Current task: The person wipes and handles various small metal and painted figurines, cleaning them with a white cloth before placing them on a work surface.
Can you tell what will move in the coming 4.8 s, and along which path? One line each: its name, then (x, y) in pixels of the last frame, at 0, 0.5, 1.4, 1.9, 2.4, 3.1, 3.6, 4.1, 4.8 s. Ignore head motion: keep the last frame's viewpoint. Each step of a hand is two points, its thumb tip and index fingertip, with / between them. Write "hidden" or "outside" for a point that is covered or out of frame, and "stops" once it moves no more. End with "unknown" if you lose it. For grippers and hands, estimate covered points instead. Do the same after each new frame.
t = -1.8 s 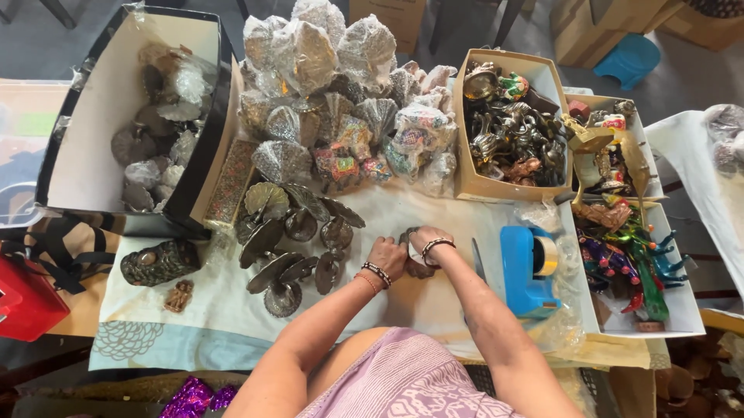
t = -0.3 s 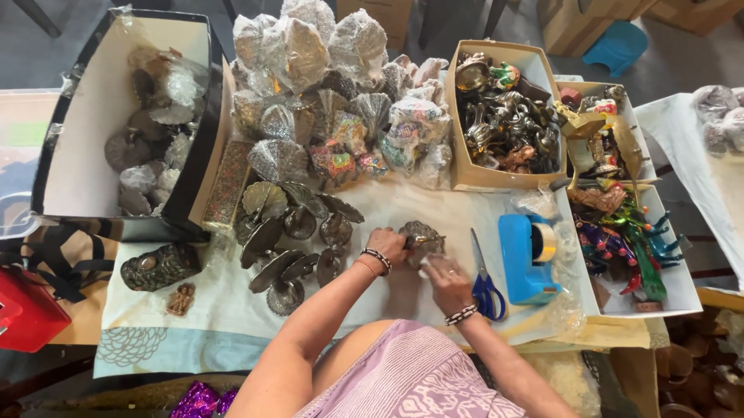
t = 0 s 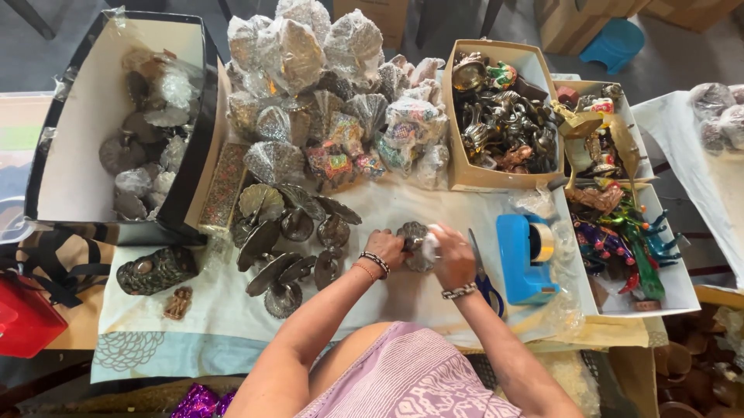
small white wiping cloth: (430, 246) (421, 245) (418, 246) (408, 246) (408, 246) (433, 252) (413, 248) (414, 243) (411, 248)
right hand: (433, 245)/(432, 231) (417, 224)/(424, 232) (416, 226)/(421, 232) (409, 247)/(411, 236) (409, 226)/(415, 229) (440, 260)/(434, 243) (413, 224)/(420, 231) (413, 246)/(417, 233) (410, 228)/(414, 228)

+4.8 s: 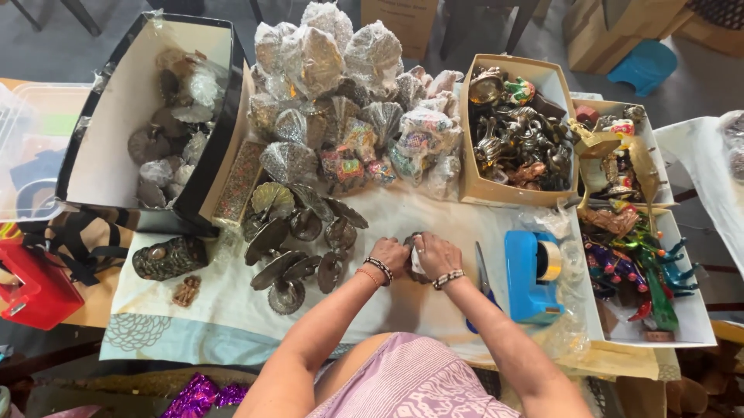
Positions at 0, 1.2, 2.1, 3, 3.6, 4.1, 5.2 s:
dark metal peacock figurine: (414, 254) (411, 230) (415, 263) (424, 247) (418, 242) (419, 242) (397, 255)
small white wiping cloth: (416, 259) (428, 256) (407, 236) (419, 283) (416, 283) (416, 283) (440, 275)
left hand: (410, 263)/(403, 256) (399, 255)/(396, 244) (413, 269)/(399, 256) (411, 266)/(400, 256) (415, 255)/(399, 250) (417, 257)/(399, 251) (380, 206)/(424, 207)
right hand: (417, 239)/(421, 239) (432, 251)/(420, 241) (421, 238)/(416, 235) (422, 277)/(423, 268) (508, 253)/(462, 245) (492, 260)/(485, 261) (440, 279)/(442, 261)

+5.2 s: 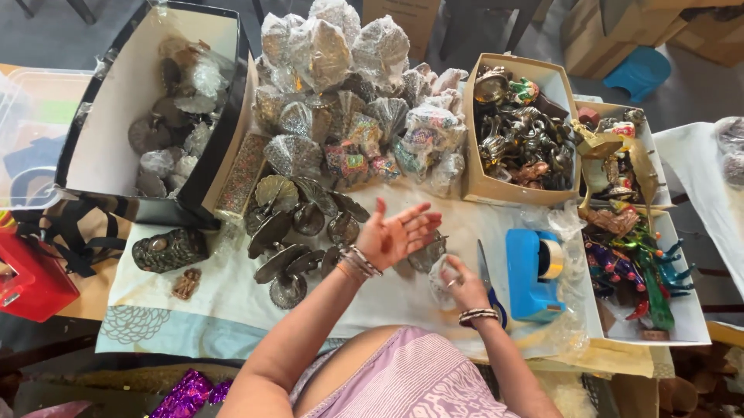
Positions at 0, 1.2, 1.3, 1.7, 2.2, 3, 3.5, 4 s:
small white wiping cloth: (442, 278) hidden hidden (441, 273) (436, 265) (418, 270) (448, 301) (448, 281)
left hand: (385, 207)/(428, 209) (464, 233)/(459, 190) (482, 265)/(477, 219) (419, 277)/(419, 249) (404, 257)/(409, 241) (405, 254)/(408, 240) (382, 256)/(375, 220) (283, 272)/(268, 241)
right hand: (442, 281)/(443, 264) (507, 264)/(453, 222) (517, 254)/(472, 209) (433, 278)/(438, 261) (437, 262)/(440, 251) (414, 281)/(411, 270) (444, 285)/(445, 273) (446, 266)/(452, 265)

